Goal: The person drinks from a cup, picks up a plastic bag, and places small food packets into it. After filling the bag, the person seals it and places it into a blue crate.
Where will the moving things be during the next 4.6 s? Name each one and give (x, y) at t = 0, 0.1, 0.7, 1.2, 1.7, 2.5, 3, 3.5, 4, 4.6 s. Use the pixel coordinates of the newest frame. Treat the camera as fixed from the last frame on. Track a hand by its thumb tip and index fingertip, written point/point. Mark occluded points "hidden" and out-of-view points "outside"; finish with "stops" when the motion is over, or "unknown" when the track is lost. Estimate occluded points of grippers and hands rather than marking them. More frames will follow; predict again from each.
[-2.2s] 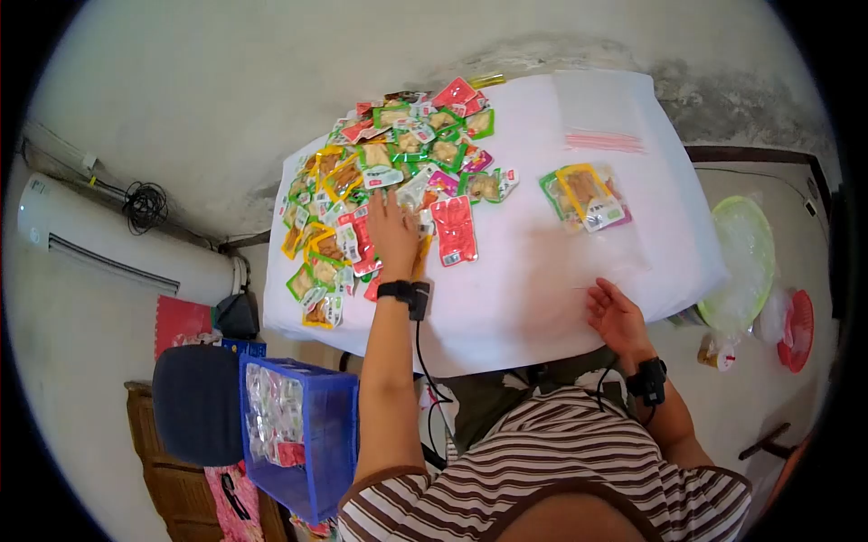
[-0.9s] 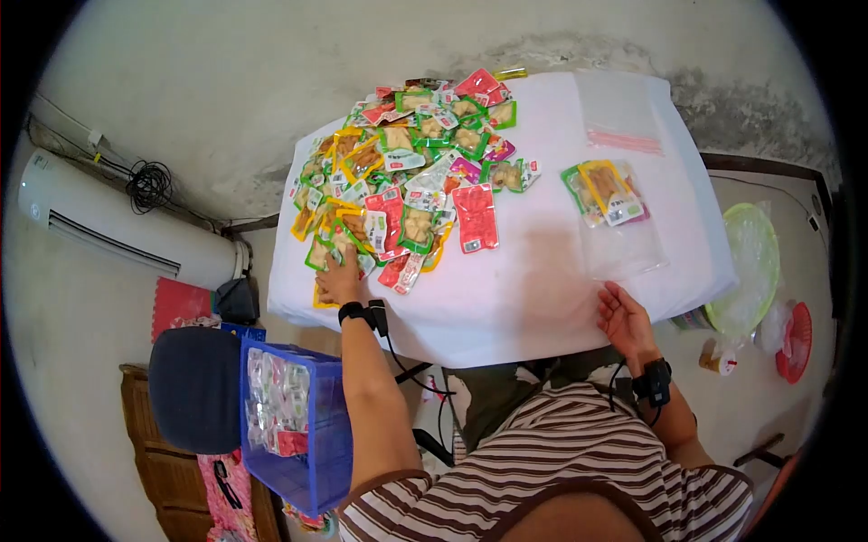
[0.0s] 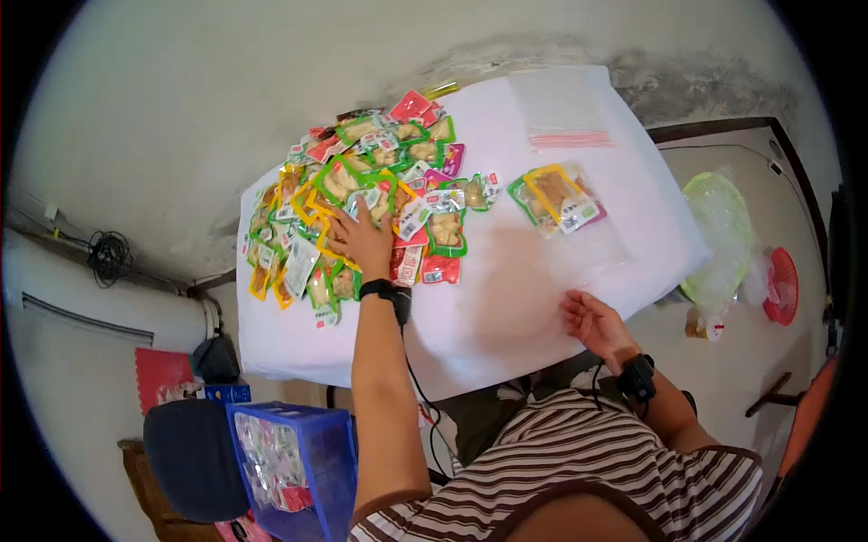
green snack packet: (345, 183) (364, 180) (332, 197) (586, 272) (605, 293) (565, 203) (581, 194) (574, 186) stops
left hand: (383, 214)/(355, 195) (385, 213)/(350, 190) (328, 201)/(326, 203) (578, 286)/(577, 276) (583, 262)/(590, 248) (590, 256)/(597, 245) (591, 254)/(597, 244) (587, 265)/(591, 255) (428, 277)/(400, 260) (401, 284)/(391, 272)
right hand: (586, 291)/(569, 291) (588, 291)/(572, 291) (589, 302)/(570, 300) (611, 288)/(598, 277) (627, 292)/(619, 286) (591, 230)/(586, 221) (607, 226)/(602, 215) (599, 235)/(595, 215) (604, 275)/(589, 272) (578, 305)/(563, 307)

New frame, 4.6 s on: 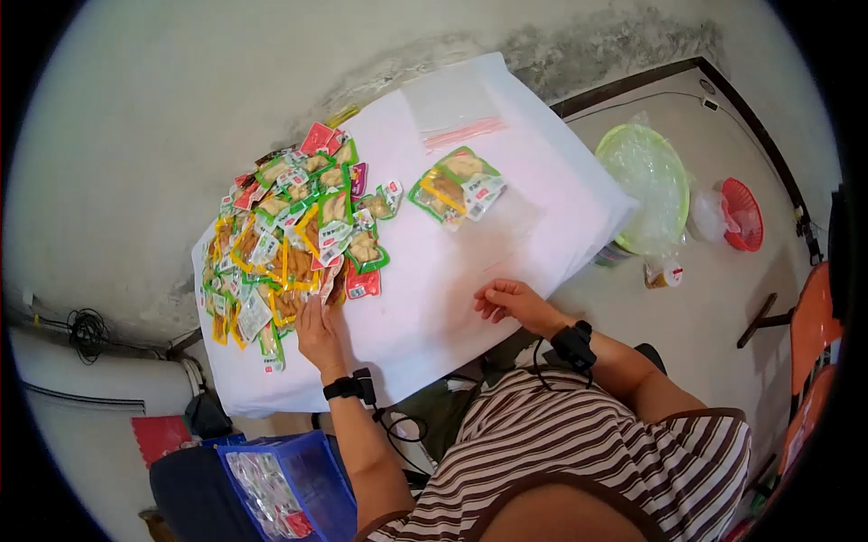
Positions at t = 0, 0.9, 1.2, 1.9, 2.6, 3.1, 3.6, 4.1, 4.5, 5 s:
clear zip bag with snack packets: (475, 206) (475, 206) (476, 209) (474, 205) (472, 206) (477, 215) (454, 177) (446, 219) stops
red snack packet: (332, 280) (523, 269) (552, 269) (471, 214) (444, 197) (444, 198) (436, 215) (427, 233) stops
left hand: (325, 304)/(314, 295) (475, 296)/(466, 265) (489, 264)/(479, 235) (483, 248)/(485, 238) (480, 255)/(482, 248) (470, 274)/(474, 258) (410, 199)/(412, 193) (368, 204)/(364, 203) (369, 216)/(366, 214) (373, 215)/(372, 214)
right hand: (489, 288)/(477, 294) (546, 260)/(535, 261) (568, 261)/(560, 259) (488, 220)/(476, 217) (460, 208)/(456, 215) (543, 228)/(541, 210) (512, 153)/(514, 152) (485, 146)/(485, 146) (495, 151)/(493, 151) (497, 155)/(496, 155)

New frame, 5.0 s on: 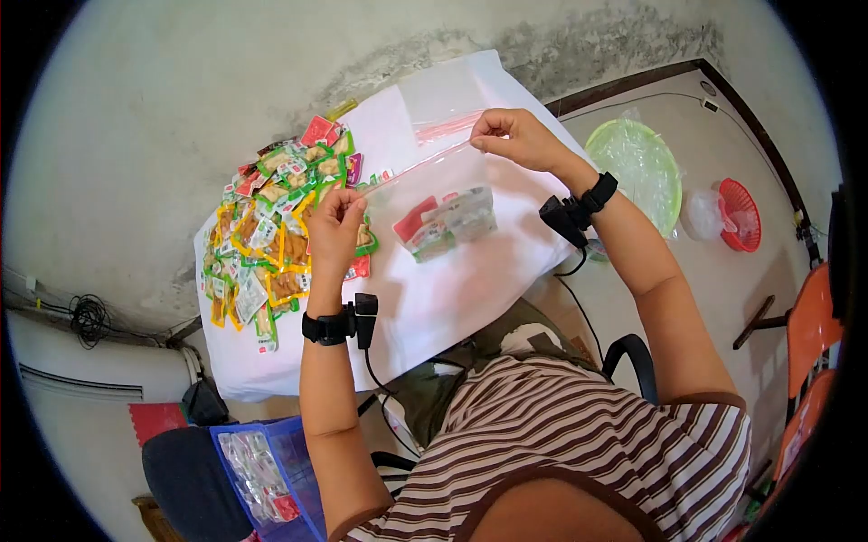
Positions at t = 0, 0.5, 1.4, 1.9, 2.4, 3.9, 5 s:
clear zip bag with snack packets: (435, 206) (436, 204) (458, 202) (446, 206) (440, 202) (469, 263) (279, 516)
red snack packet: (416, 220) (415, 218) (414, 220) (414, 221) (413, 216) (441, 260) hidden
left hand: (361, 196)/(360, 195) (359, 195)/(357, 196) (459, 152)/(449, 147) (400, 177)/(396, 174) (362, 195)/(358, 191) (480, 308)/(483, 284) (275, 527)/(276, 528)
right hand: (475, 140)/(475, 141) (478, 138)/(478, 142) (469, 144)/(472, 144) (472, 144)/(474, 144) (469, 138)/(473, 137) (507, 249)/(504, 256) (380, 355)/(366, 350)

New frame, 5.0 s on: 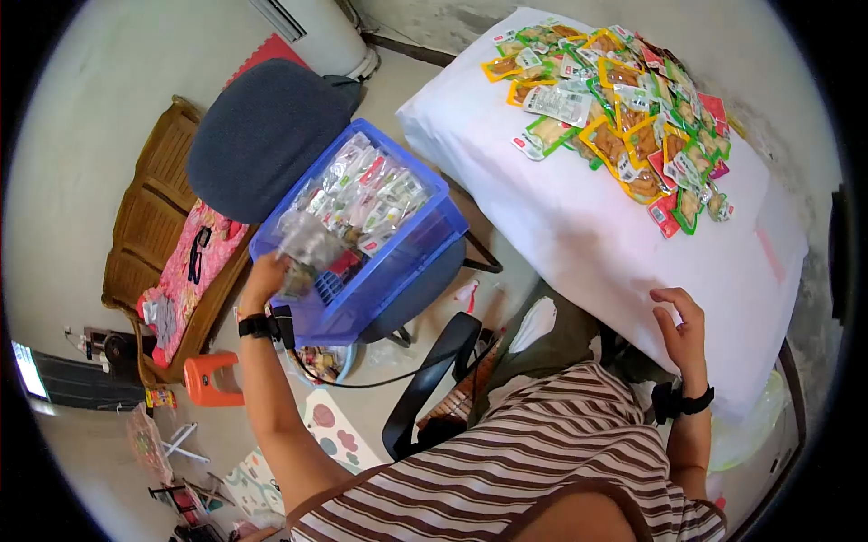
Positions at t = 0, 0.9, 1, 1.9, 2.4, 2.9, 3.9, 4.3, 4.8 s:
empty clear zip bag: hidden hidden hidden (780, 231) (785, 232) (778, 260) (774, 262) (792, 250) (756, 277)
left hand: (288, 255)/(286, 255) (332, 251)/(318, 223) (318, 237)/(306, 213) (686, 277)/(687, 276) (692, 273)/(693, 273) (745, 297)/(767, 287) (759, 296)/(769, 281) (774, 306)/(782, 284) (725, 312)/(731, 302)
right hand: (658, 308)/(657, 292) (662, 311)/(664, 304) (685, 311)/(687, 305) (782, 268)/(780, 267) (787, 265)/(785, 266) (769, 293)/(771, 297) (782, 299)/(784, 296) (769, 319)/(780, 319) (735, 323)/(739, 323)

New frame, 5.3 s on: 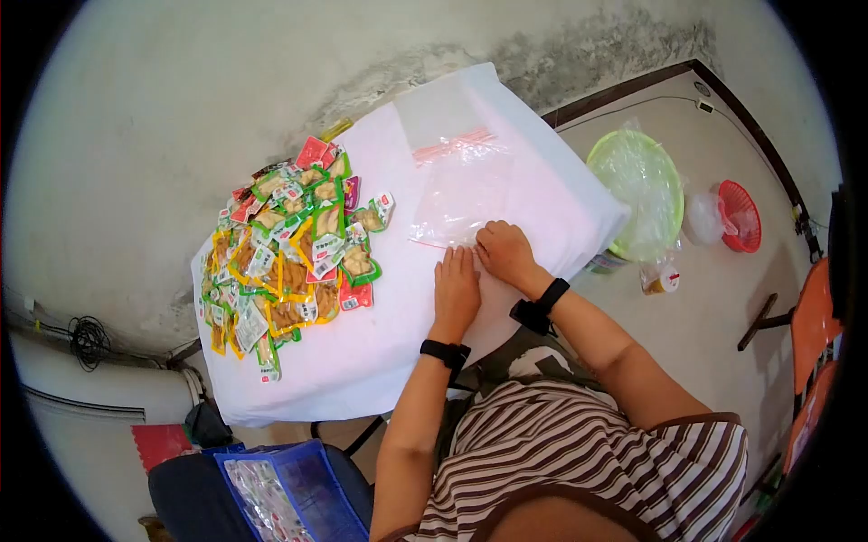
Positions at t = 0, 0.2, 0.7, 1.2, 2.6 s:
red snack packet: (355, 293) (355, 293) (355, 293) (355, 293) (446, 295)
empty clear zip bag: (460, 201) (460, 201) (453, 195) (456, 205) (443, 217)
left hand: (474, 271)/(468, 247) (479, 271)/(472, 247) (490, 264)/(481, 237) (474, 283)/(464, 256) (416, 313)/(430, 311)
right hand: (479, 244)/(483, 240) (477, 241)/(480, 237) (482, 239)/(483, 227) (491, 228)/(491, 222) (477, 254)/(471, 245)

